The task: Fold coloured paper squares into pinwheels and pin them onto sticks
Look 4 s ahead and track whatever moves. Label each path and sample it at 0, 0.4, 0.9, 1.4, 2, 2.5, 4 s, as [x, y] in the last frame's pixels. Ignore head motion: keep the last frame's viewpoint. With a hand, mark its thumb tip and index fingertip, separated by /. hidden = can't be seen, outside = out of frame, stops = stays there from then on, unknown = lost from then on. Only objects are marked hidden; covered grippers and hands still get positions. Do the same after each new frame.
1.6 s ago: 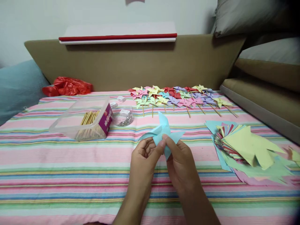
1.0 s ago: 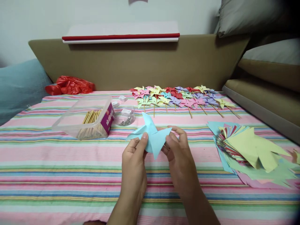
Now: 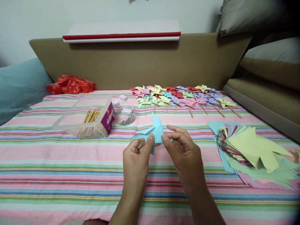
light blue paper pinwheel: [154, 134] [155, 134] [153, 133] [64, 133] [61, 141] [70, 137] [145, 132]
left hand: [156, 137]/[155, 139] [157, 137]/[155, 143] [150, 134]/[148, 141] [66, 133]/[58, 130] [60, 141]/[54, 137] [69, 139]/[65, 132] [143, 135]/[142, 142]
right hand: [163, 137]/[163, 139] [160, 139]/[161, 141] [165, 136]/[165, 134] [155, 134]/[152, 145] [120, 118]/[121, 118] [122, 124]/[124, 122] [159, 137]/[160, 138]

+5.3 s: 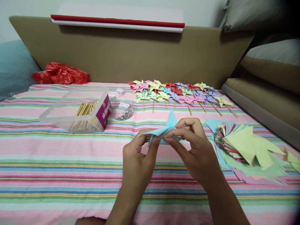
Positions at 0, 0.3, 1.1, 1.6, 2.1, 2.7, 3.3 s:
light blue paper pinwheel: [165, 131] [164, 132] [168, 135] [168, 135] [170, 138] [169, 140] [167, 140]
left hand: [159, 136]/[162, 137] [159, 137]/[164, 136] [163, 139]/[167, 138] [165, 140]/[168, 139] [160, 145]/[167, 140] [160, 145]/[167, 142] [163, 141]/[165, 141]
right hand: [169, 137]/[165, 139] [167, 138]/[165, 139] [168, 139]/[174, 145] [169, 138]/[170, 141] [168, 138]/[169, 139] stops

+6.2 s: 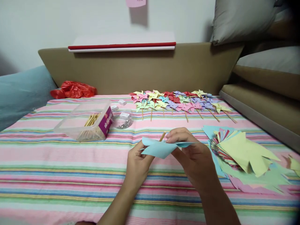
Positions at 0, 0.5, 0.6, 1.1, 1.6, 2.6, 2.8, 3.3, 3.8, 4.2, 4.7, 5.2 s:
light blue paper pinwheel: [164, 148] [162, 152] [163, 152] [166, 151] [168, 142] [143, 119] [152, 111] [159, 98] stops
small metal pin: hidden hidden hidden hidden hidden [142, 118] [152, 111] hidden hidden hidden hidden hidden
wooden stick: [159, 141] [160, 142] [161, 142] [164, 141] [156, 139] [144, 137] [155, 127] hidden hidden hidden hidden hidden
left hand: [158, 148]/[157, 149] [156, 150]/[157, 151] [157, 150]/[157, 149] [157, 150]/[158, 151] [160, 150]/[161, 152] [147, 130]/[146, 131] [145, 128]/[150, 134] [139, 127]/[145, 134] [139, 126]/[145, 134] [153, 134]/[157, 141] [189, 167]/[189, 176] [233, 187]/[226, 156]
right hand: [168, 145]/[167, 143] [168, 148]/[166, 146] [168, 148]/[167, 146] [169, 146]/[170, 146] [172, 141]/[173, 140] [143, 147]/[143, 156] [154, 132]/[156, 143] [162, 103]/[165, 102] [172, 105]/[176, 104] [230, 143]/[231, 137] [232, 157]/[227, 149] [233, 157]/[228, 151]

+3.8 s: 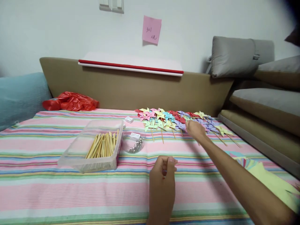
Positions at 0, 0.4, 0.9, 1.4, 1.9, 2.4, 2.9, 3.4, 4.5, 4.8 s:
yellow pinwheel paper: [272, 186] [272, 186] [272, 186] [272, 186] [272, 186] [272, 186] [273, 182] hidden [192, 200] [174, 187]
left hand: [172, 157]/[177, 165] [195, 169]/[194, 175] [241, 213]/[237, 223] outside/[260, 191] [278, 220]/[252, 183] [276, 219]/[253, 186] [284, 223]/[263, 185] [297, 223]/[264, 187] [192, 192]/[179, 172] [171, 182]/[163, 165]
right hand: [184, 126]/[188, 125] [259, 176]/[255, 167] [264, 191]/[253, 180] [265, 192]/[255, 183] [264, 194]/[253, 181] [265, 194]/[256, 187] [265, 191]/[258, 179] unknown

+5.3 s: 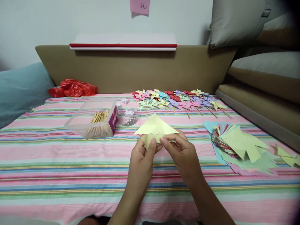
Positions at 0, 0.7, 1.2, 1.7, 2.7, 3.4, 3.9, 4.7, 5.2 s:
yellow pinwheel paper: [156, 131] [155, 134] [158, 136] [161, 151] [144, 134] [154, 134] [155, 135] [155, 140] [165, 137]
left hand: [158, 138]/[158, 130] [160, 140]/[160, 137] [160, 142]/[157, 135] [159, 153]/[157, 136] [146, 132]/[147, 132] [156, 136]/[154, 132] [157, 137]/[155, 133] [156, 142]/[155, 152] [158, 144]/[152, 135]
right hand: [162, 139]/[161, 141] [161, 140]/[161, 141] [179, 128]/[171, 129] [161, 150]/[156, 148] [162, 146]/[168, 123] [158, 141]/[159, 142] [156, 140]/[162, 141] [165, 141]/[164, 133] [163, 139]/[161, 134]

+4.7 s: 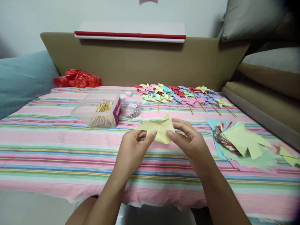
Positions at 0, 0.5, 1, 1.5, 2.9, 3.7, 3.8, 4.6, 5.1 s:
yellow pinwheel paper: [158, 129] [168, 127] [165, 126] [149, 124] [162, 126] [166, 138] [166, 140] [165, 128] [152, 126]
left hand: [159, 131]/[157, 141] [161, 133]/[155, 125] [162, 128]/[161, 125] [147, 122]/[148, 125] [162, 129]/[162, 132] [164, 139]/[156, 147] [164, 140]/[158, 148] [165, 131]/[164, 133] [152, 124]/[151, 126]
right hand: [168, 131]/[167, 125] [166, 129]/[164, 125] [162, 129]/[160, 125] [158, 141]/[155, 135] [162, 132]/[164, 133] [166, 140]/[162, 137] [164, 141]/[160, 137] [166, 130]/[162, 128] [160, 142]/[158, 133]

